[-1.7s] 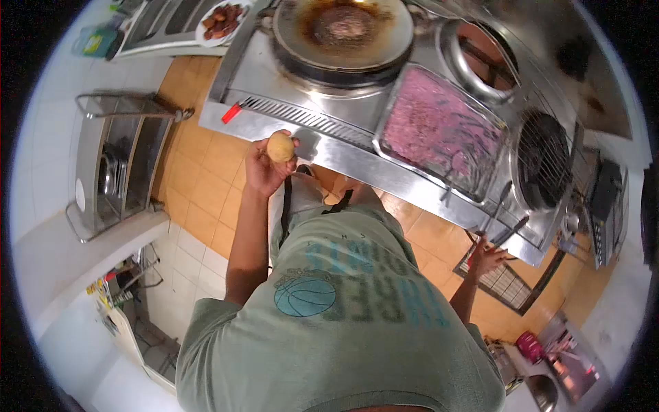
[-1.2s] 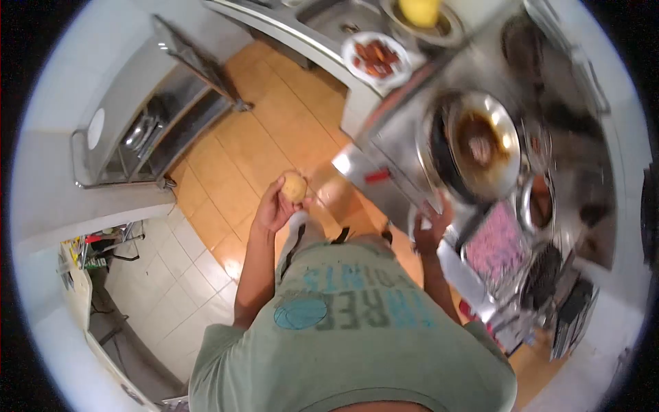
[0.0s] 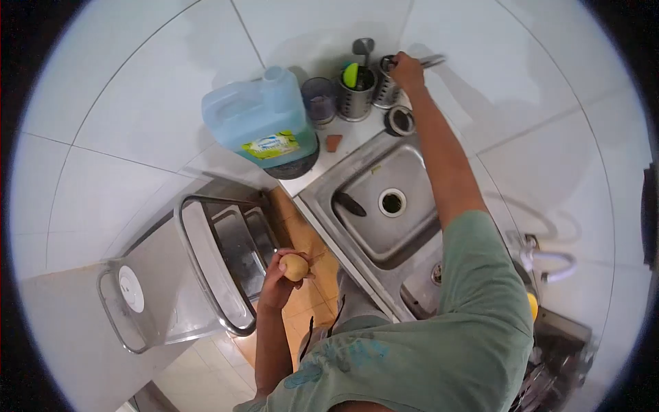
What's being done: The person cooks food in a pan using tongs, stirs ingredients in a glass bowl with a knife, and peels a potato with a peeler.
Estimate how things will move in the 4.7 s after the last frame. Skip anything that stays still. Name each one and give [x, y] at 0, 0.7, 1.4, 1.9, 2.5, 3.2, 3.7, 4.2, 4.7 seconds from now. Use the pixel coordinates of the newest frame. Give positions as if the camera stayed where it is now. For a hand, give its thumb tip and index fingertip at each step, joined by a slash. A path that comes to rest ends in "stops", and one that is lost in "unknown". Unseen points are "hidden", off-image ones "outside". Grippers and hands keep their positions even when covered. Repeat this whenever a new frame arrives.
potato: [295, 267] [293, 270] [296, 274] [289, 286] [253, 367] outside outside outside outside
teal vegetable peeler: hidden hidden hidden [351, 49] [328, 316] outside outside outside outside
left hand: [281, 263]/[294, 253] [282, 265]/[293, 259] [287, 270]/[297, 264] [278, 283]/[290, 275] [244, 366]/[255, 356] outside outside outside outside
right hand: [393, 64]/[396, 61] [389, 60]/[395, 55] [352, 53]/[345, 44] [355, 43]/[347, 40] [334, 320]/[338, 293] outside outside outside outside

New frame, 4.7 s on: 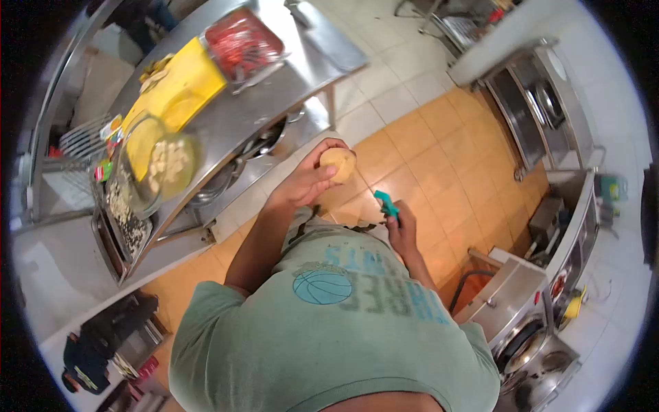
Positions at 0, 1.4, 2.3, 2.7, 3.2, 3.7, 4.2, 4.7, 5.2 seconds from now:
potato: [337, 165] [145, 210] [139, 69] [163, 38] [175, 31] [158, 84] [156, 144] [150, 134] [135, 150]
teal vegetable peeler: [387, 204] [145, 74] outside outside outside outside [153, 134] [142, 135] [125, 147]
glass bowl of chopped pieces in water: [157, 165] [151, 144] [170, 27] [198, 4] outside [209, 2] stops
left hand: [333, 167]/[346, 147] [129, 195]/[136, 190] [136, 54]/[143, 55] [162, 24]/[168, 26] [175, 17]/[180, 19] [150, 84]/[157, 78] [144, 148]/[156, 135] [138, 141]/[151, 128] [129, 153]/[134, 145]
right hand: [384, 215]/[387, 212] [144, 95]/[151, 94] outside outside outside outside [159, 138]/[162, 132] [147, 141]/[153, 136] [132, 149]/[138, 144]

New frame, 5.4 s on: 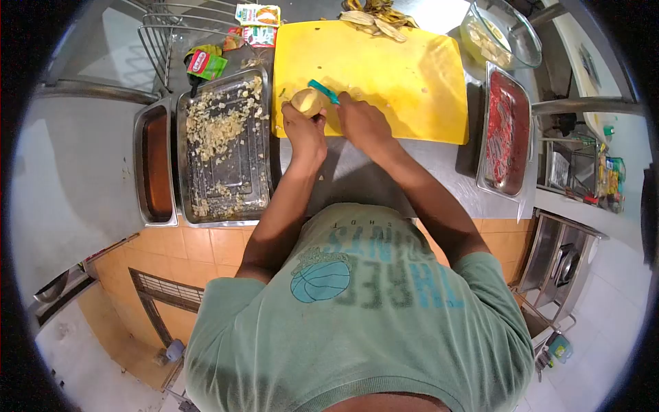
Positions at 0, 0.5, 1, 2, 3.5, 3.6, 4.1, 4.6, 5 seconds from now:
teal vegetable peeler: [326, 93] [338, 92] [318, 106] [319, 98] [311, 98] [330, 97] [311, 103] [353, 86] [319, 110]
left hand: [288, 100]/[305, 96] [291, 93]/[320, 88] [291, 97]/[318, 87] [289, 93]/[304, 87] [282, 101]/[299, 96] [279, 102]/[296, 98] [280, 94]/[301, 90] [284, 95]/[309, 86] [293, 96]/[316, 89]
right hand: [339, 108]/[346, 106] [352, 112]/[359, 107] [339, 125]/[343, 111] [334, 118]/[342, 111] [335, 119]/[341, 111] [345, 113]/[353, 108] [329, 123]/[338, 118] [364, 104]/[372, 102] [339, 130]/[348, 123]

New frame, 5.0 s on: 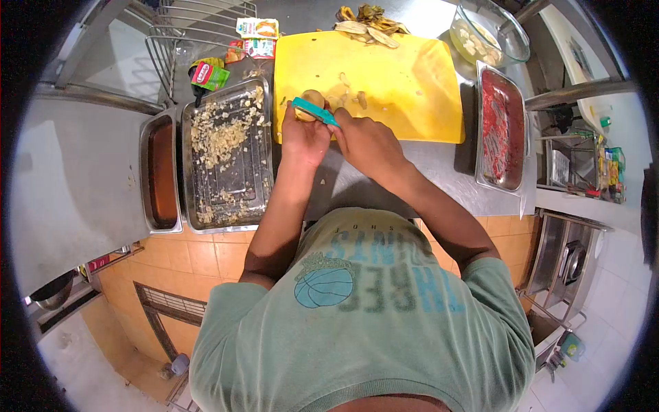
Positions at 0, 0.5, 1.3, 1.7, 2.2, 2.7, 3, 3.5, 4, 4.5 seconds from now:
teal vegetable peeler: [317, 112] [342, 96] [318, 107] [363, 89] [318, 101] [358, 66] [373, 67] [332, 105] [312, 113] [306, 114]
left hand: [293, 101]/[315, 94] [280, 106]/[301, 102] [287, 105]/[304, 102] [272, 102]/[294, 93] [283, 100]/[297, 94] [294, 100]/[308, 94] [290, 105]/[307, 99] [299, 99]/[323, 97] [290, 104]/[313, 101] [288, 98]/[312, 98]
right hand: [337, 130]/[346, 123] [355, 111]/[361, 109] [341, 123]/[348, 118] [372, 106]/[380, 105] [338, 121]/[346, 114] [340, 90]/[358, 89] [356, 88]/[376, 85] [347, 123]/[355, 120] [332, 131]/[339, 122] [326, 130]/[336, 122]

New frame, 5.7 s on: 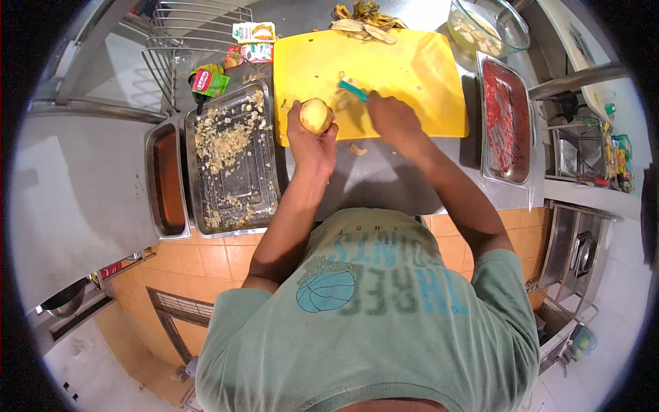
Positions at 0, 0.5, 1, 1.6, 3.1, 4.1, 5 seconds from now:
potato: [316, 115] [324, 114] [333, 116] [332, 115] [331, 121] [331, 118] [329, 124]
teal vegetable peeler: [355, 92] [373, 77] [344, 115] [381, 94] [341, 115] [339, 120] [338, 114]
left hand: [294, 103]/[314, 102] [303, 100]/[327, 96] [353, 125]/[343, 106] [351, 122]/[341, 105] [352, 132]/[346, 111] [310, 113]/[330, 103] [311, 107]/[328, 104]
right hand: [368, 106]/[377, 104] [382, 93]/[388, 96] [363, 130]/[370, 126] [393, 112]/[399, 111] [365, 133]/[374, 130] [362, 137]/[368, 129] [359, 132]/[366, 127]

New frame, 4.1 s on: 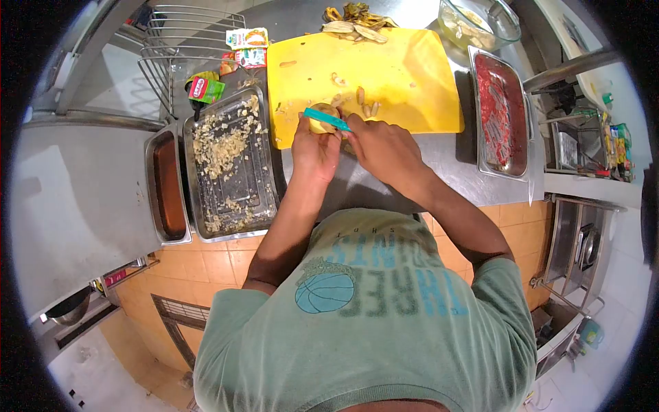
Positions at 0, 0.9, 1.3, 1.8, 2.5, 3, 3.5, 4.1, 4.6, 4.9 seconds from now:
potato: [323, 118] [322, 125] [318, 123] [314, 128] [321, 96] [352, 79] [328, 84] [318, 99] [327, 97] [324, 102]
teal vegetable peeler: [329, 121] [330, 115] [326, 113] [365, 91] [389, 74] [382, 83] [357, 80] [329, 91] [349, 87] [332, 99]
left hand: [302, 115]/[321, 104] [304, 109]/[320, 105] [297, 109]/[313, 100] [299, 111]/[310, 109] [311, 94]/[307, 89] [358, 95]/[349, 66] [302, 79]/[333, 71] [298, 85]/[321, 85] [302, 80]/[332, 86] [303, 85]/[327, 94]
right hand: [354, 136]/[359, 128] [350, 131]/[358, 126] [346, 131]/[354, 126] [378, 107]/[386, 106] [395, 88]/[401, 92] [367, 83]/[366, 84] [367, 98]/[374, 103] [346, 110]/[357, 110] [364, 105]/[375, 106] [351, 117]/[363, 114]

